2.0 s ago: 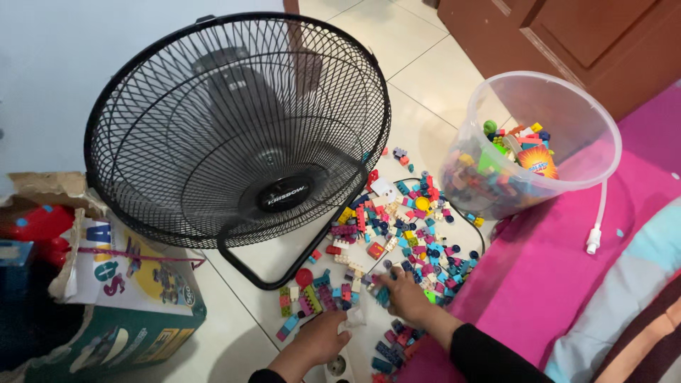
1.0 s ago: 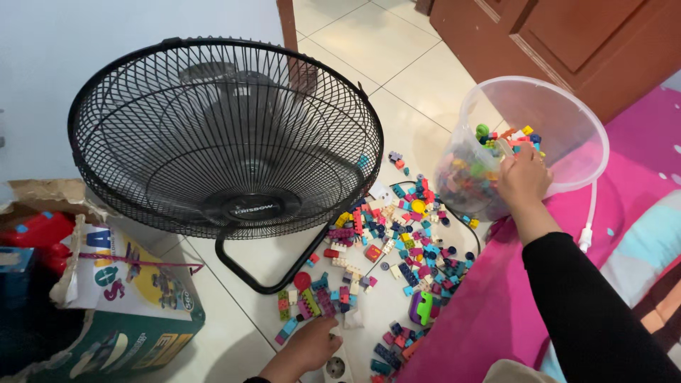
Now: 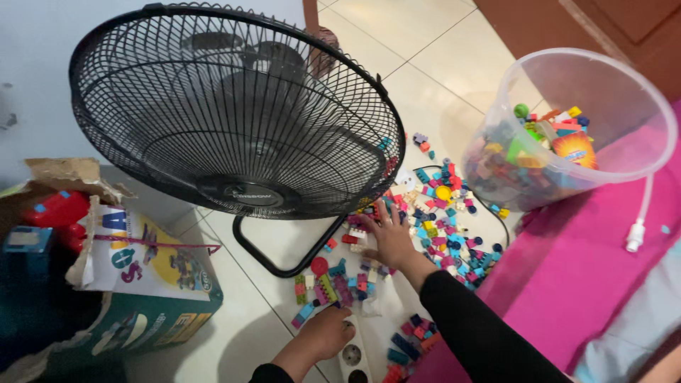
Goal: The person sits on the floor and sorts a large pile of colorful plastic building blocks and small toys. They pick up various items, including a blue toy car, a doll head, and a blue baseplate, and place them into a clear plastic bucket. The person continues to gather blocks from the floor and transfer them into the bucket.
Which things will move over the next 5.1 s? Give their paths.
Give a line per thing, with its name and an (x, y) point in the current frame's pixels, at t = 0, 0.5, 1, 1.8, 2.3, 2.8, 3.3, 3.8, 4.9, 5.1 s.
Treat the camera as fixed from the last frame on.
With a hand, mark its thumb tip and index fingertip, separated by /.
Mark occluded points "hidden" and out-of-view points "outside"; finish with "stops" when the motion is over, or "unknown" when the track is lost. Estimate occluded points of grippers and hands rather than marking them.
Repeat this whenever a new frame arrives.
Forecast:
handful of pink, yellow and red blocks: (377, 213) (374, 217) (403, 214) (547, 137) (562, 147) (562, 147) (562, 147) hidden hidden hidden
handful of cream and green blocks: hidden hidden hidden (386, 258) (386, 258) (389, 263) (416, 230) (568, 142) hidden hidden
left hand: (353, 330)/(349, 316) (339, 338)/(335, 325) (349, 335)/(346, 321) (349, 334)/(344, 320) (344, 338)/(338, 328) (338, 340)/(337, 326) (341, 337)/(339, 324) stops
right hand: (363, 255)/(364, 214) (356, 256)/(356, 225) (395, 232)/(402, 212) (554, 136)/(557, 138) (402, 248)/(410, 212) (384, 282)/(377, 252) (417, 237)/(412, 221) (560, 145)/(564, 134) (412, 288)/(417, 258) (408, 282)/(412, 260)

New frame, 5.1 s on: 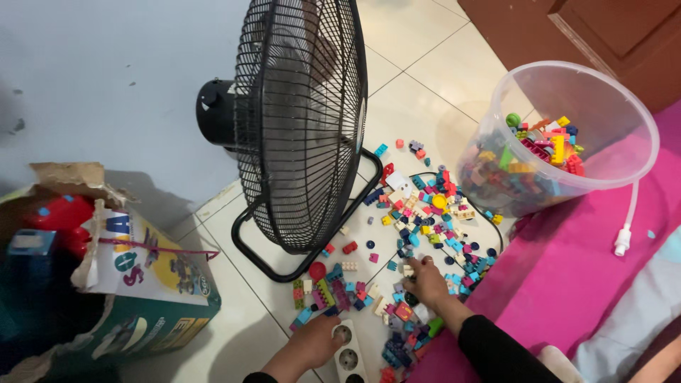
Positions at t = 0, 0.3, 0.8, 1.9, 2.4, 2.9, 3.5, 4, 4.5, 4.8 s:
small handful of mixed blocks: (410, 271) (456, 198) (549, 147) hidden hidden hidden hidden hidden hidden hidden
handful of small blue and pink blocks: (468, 266) (468, 266) (468, 266) (451, 262) (441, 266) (434, 270) (429, 273) (451, 220) (557, 148) hidden
right hand: (405, 282)/(409, 260) (443, 201)/(461, 186) (547, 145)/(563, 135) (427, 267)/(455, 245) (423, 281)/(434, 256) (422, 274)/(430, 263) (414, 284)/(423, 265) (443, 218)/(451, 213) (556, 142)/(563, 144) (523, 160)/(543, 148)

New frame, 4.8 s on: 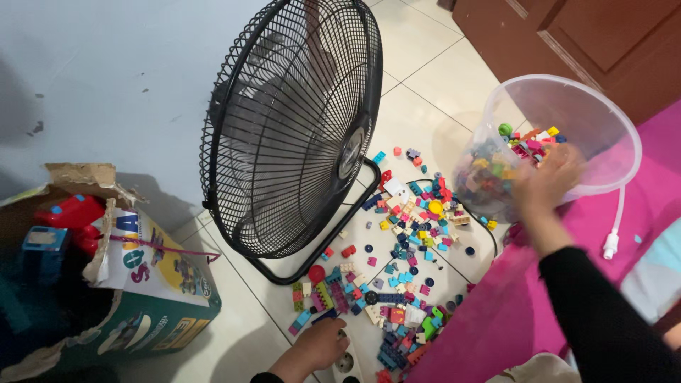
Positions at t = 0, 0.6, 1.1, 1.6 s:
handful of blocks with orange-red piece: (397, 316) (402, 302) (406, 292) (417, 280)
right hand: (521, 168)/(541, 157) (384, 351)/(355, 312) (401, 310)/(400, 270) (411, 285)/(415, 267)

